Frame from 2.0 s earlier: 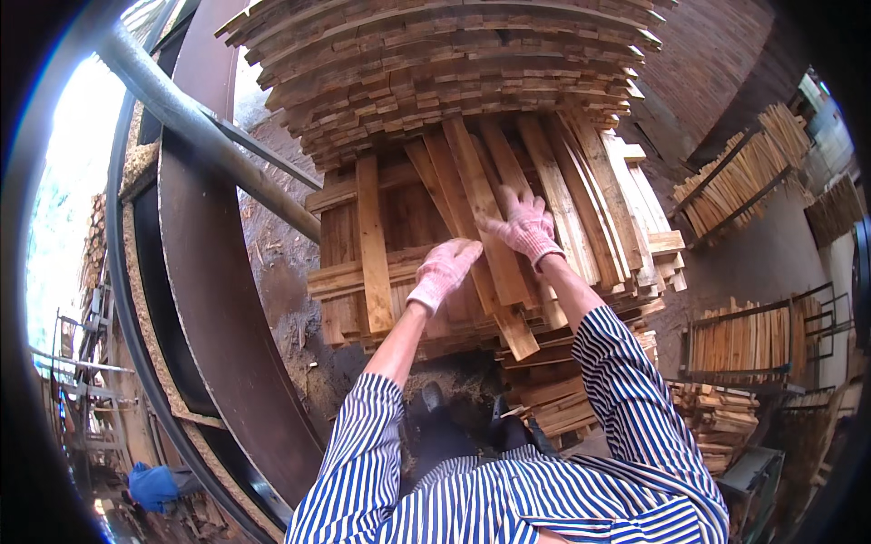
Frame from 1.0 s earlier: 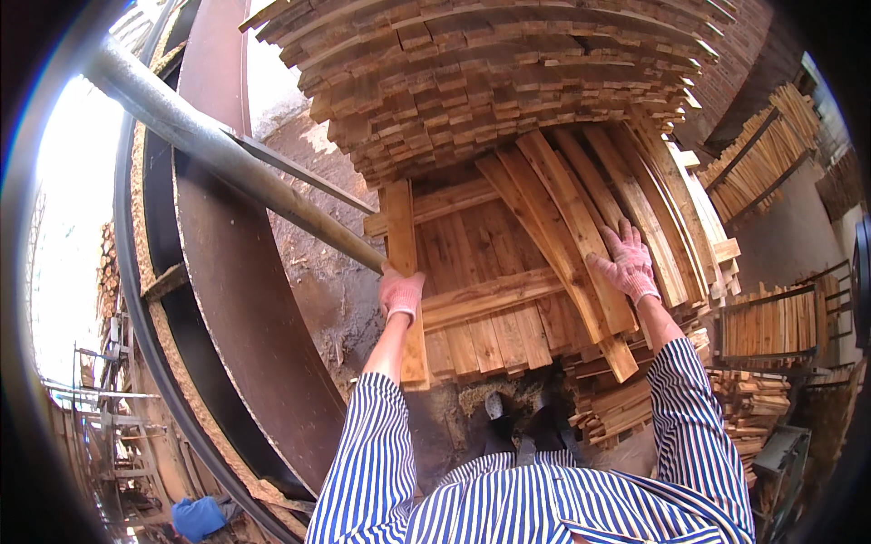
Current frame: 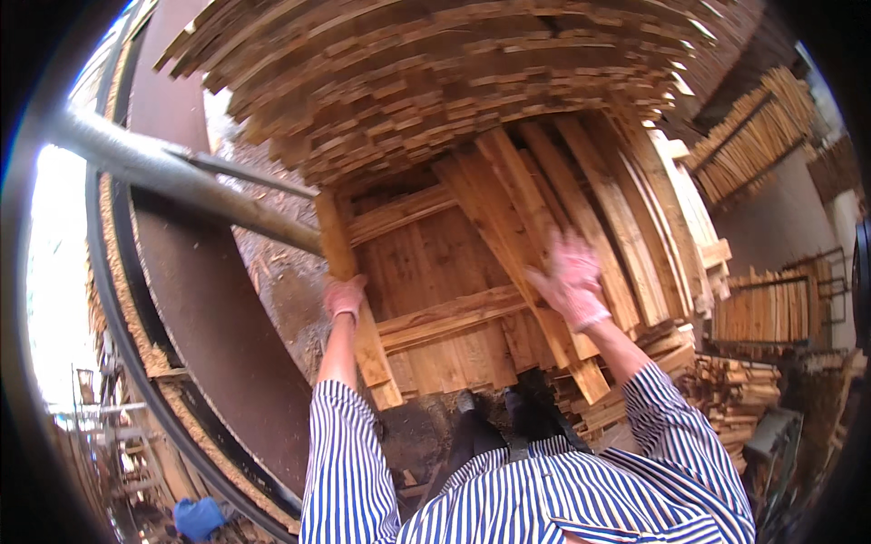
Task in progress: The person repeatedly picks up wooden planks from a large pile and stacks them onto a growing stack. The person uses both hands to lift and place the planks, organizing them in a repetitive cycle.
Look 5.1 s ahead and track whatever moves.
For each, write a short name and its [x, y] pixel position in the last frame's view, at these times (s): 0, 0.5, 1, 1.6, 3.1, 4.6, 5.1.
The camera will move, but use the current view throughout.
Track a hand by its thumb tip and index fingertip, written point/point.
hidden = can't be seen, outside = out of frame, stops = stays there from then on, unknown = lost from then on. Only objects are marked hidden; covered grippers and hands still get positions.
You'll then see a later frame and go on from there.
flat wooden plank: [351, 299] [353, 286] [353, 285] [349, 293] [347, 281] [342, 292] [347, 281]
flat wooden plank: [540, 238] [552, 249] [497, 275] [368, 289] stops
flat wooden plank: hidden hidden hidden [528, 250] [458, 263] [390, 289] [390, 289]
long wooden plank: hidden hidden hidden hidden [575, 249] [575, 249] [593, 243]
left hand: [363, 283]/[340, 281] [362, 275]/[342, 272] [365, 273]/[339, 268] [348, 269]/[344, 266] [353, 260]/[344, 253] [343, 276]/[337, 267] [499, 225]/[470, 221]
right hand: [531, 274]/[557, 226] [541, 253]/[557, 214] [481, 284]/[490, 250] [492, 249]/[493, 225] [435, 261]/[450, 228] outside [568, 244]/[592, 211]

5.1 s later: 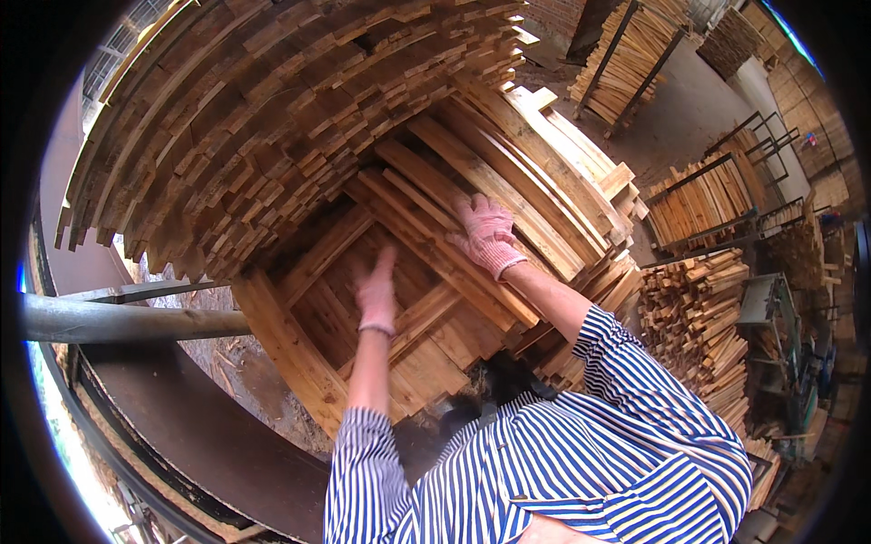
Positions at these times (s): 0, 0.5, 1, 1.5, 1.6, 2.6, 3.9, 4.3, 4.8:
bunch of narrow wooden planks: [438, 252] [394, 286] [381, 290] [352, 379] [333, 396] [334, 357] [333, 340] stops
long wooden plank: [463, 231] [426, 266] [426, 287] [378, 308] [365, 309] hidden hidden hidden hidden
brown wooden plank: hidden [467, 222] [467, 222] [467, 222] [467, 222] [467, 222] [460, 223] [450, 250] [446, 238]
left hand: [371, 259]/[347, 265] [384, 257]/[388, 253] [385, 260]/[382, 257] [323, 361]/[329, 354] [305, 382]/[310, 375] [302, 349]/[319, 339] [263, 356]/[271, 352] stops
right hand: [440, 244]/[450, 201] [410, 279]/[409, 233] [425, 302]/[424, 253] [374, 324]/[365, 283] [363, 327]/[352, 287] [332, 397]/[313, 333] [450, 238]/[443, 202] [468, 190]/[460, 163] [436, 262]/[419, 229]

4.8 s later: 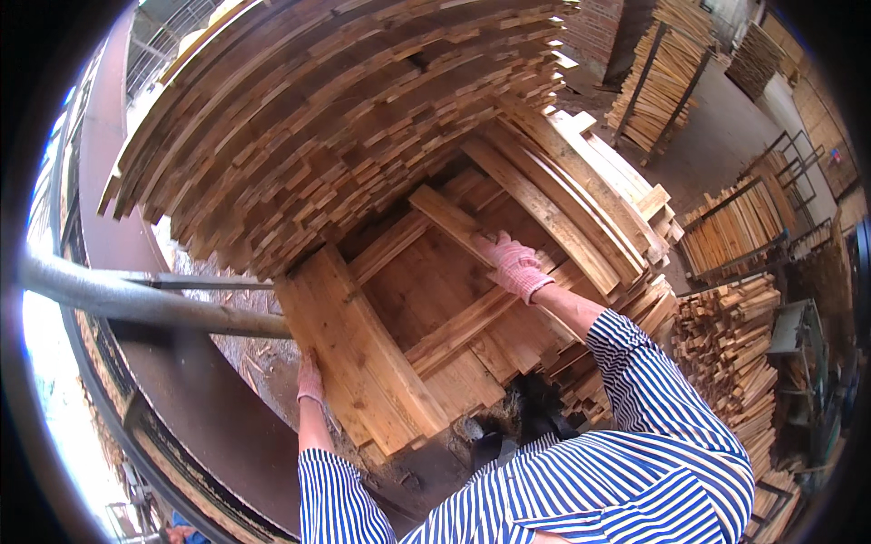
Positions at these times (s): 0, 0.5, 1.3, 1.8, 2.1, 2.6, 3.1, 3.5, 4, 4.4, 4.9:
brown wooden plank: [497, 256] [407, 326] [397, 330] [397, 330] hidden hidden hidden hidden hidden hidden hidden
pale wooden plank: [544, 214] [544, 214] [529, 250] [409, 321] [417, 316] [417, 316] hidden hidden hidden hidden hidden
light brown wooden plank: hidden hidden hidden hidden [542, 215] [509, 244] [425, 311] [425, 311] hidden hidden hidden
light brown wooden plank: hidden hidden hidden hidden hidden [551, 184] [537, 248] [447, 299] [428, 313] [428, 313] hidden
pale wooden plank: hidden hidden hidden hidden hidden hidden [567, 184] [567, 184] [567, 185] [548, 226] [450, 281]
left hand: [304, 352]/[312, 352] [305, 355]/[310, 350] [307, 352]/[312, 349] [299, 352]/[306, 350] [297, 360]/[303, 357] [292, 367]/[295, 363] [303, 355]/[309, 355] [303, 354]/[312, 350] [292, 364]/[298, 361] [300, 362]/[306, 358] [300, 357]/[306, 357]
right hand: [486, 277]/[473, 244] [387, 307]/[394, 272] [515, 253]/[517, 215] [384, 317]/[397, 285] [515, 220]/[502, 184] [502, 250]/[510, 208] [514, 249]/[533, 208] [436, 280]/[455, 243] [527, 161]/[557, 151] [520, 224]/[522, 191] [418, 271]/[429, 246]

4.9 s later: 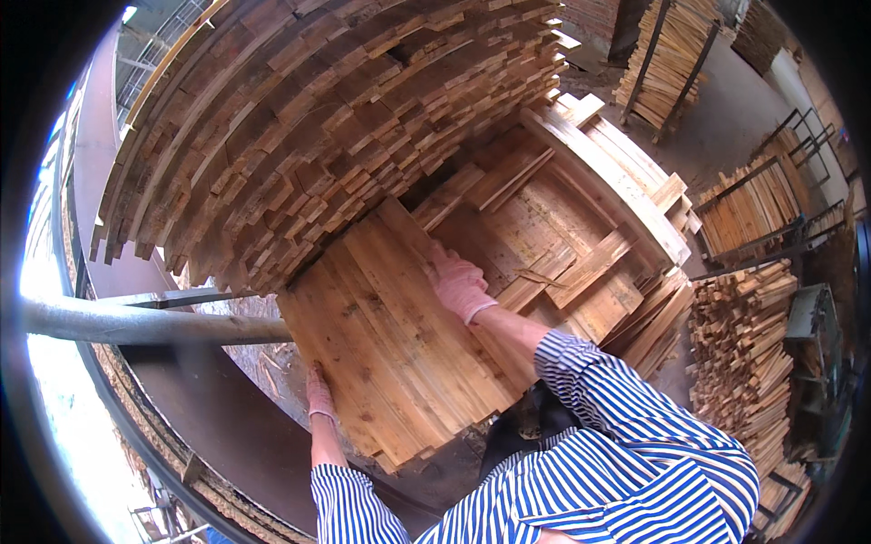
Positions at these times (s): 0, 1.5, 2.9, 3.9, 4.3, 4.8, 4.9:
pale wooden plank: [610, 184] [571, 200] [613, 442] hidden hidden hidden hidden
wide wooden plank: hidden hidden hidden [632, 351] [619, 319] [688, 320] [668, 319]
pair of orange wooden planks: hidden hidden hidden [646, 355] [636, 333] [692, 333] [696, 316]
left hand: [308, 368]/[314, 365] [421, 258]/[400, 239] [524, 355]/[553, 344] [598, 429]/[598, 403] [628, 328]/[617, 326] [688, 345]/[687, 324] [681, 330]/[676, 315]
right hand: [420, 277]/[430, 247] [545, 198]/[551, 175] [587, 454]/[605, 449] [637, 380]/[629, 374] [634, 352]/[632, 336] [688, 366]/[692, 342] [695, 355]/[698, 327]

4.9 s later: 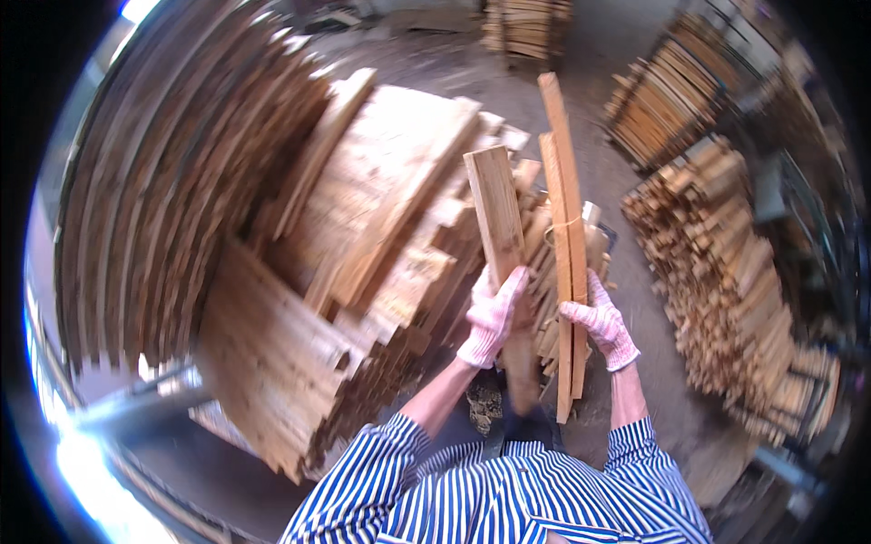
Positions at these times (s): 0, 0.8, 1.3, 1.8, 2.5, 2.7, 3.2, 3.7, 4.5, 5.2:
wide wooden plank: [506, 272] [305, 281] [285, 306] hidden hidden hidden hidden hidden hidden hidden
pair of orange wooden planks: [568, 252] [310, 360] [308, 346] [279, 287] [312, 277] [312, 277] [312, 277] [312, 277] [312, 277] hidden
bundle of wooden planks: hidden hidden hidden hidden [502, 266] [502, 266] [504, 278] [521, 286] [552, 239] [322, 328]
left hand: [521, 282]/[517, 263] [253, 345]/[272, 332] [245, 308]/[275, 298] [243, 274]/[261, 268] [339, 355]/[336, 334] [454, 399]/[454, 391] [434, 329]/[442, 333] [496, 364]/[506, 371] [542, 368]/[510, 323] [275, 332]/[295, 313]
right hand: [556, 309]/[568, 267] [297, 289]/[303, 268] [286, 293]/[290, 260] [249, 298]/[267, 251] [355, 269]/[363, 236] [516, 295]/[530, 289] [498, 293]/[515, 290] [540, 304]/[529, 305] [548, 338]/[537, 317] [321, 311]/[314, 259]

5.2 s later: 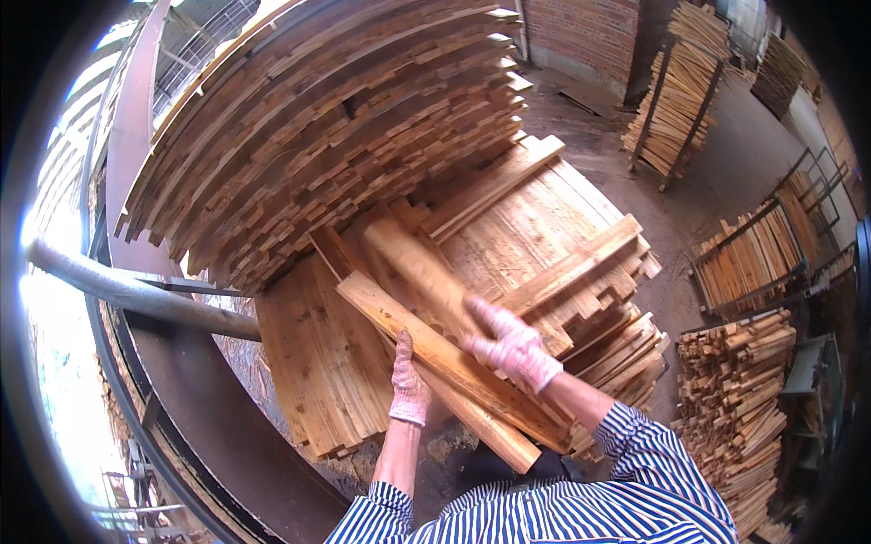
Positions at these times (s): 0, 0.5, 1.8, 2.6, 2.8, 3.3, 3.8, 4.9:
bundle of wooden planks: [442, 351] [423, 358] [457, 287] stops
bundle of wooden planks: hidden hidden hidden [591, 368] [590, 366] [600, 373] [612, 377] [589, 358]
left hand: [402, 335]/[418, 324] [364, 330]/[388, 317] [408, 327]/[429, 328] [509, 401]/[505, 412] [517, 393]/[520, 406] [531, 414]/[535, 417] [559, 430]/[560, 436] [578, 324]/[586, 321]
right hand: [466, 341]/[473, 292] [401, 317]/[412, 279] [358, 273]/[341, 263] [587, 392]/[600, 393] [582, 381]/[600, 390] [580, 382]/[588, 391] [585, 394]/[611, 400] [597, 399]/[622, 354]

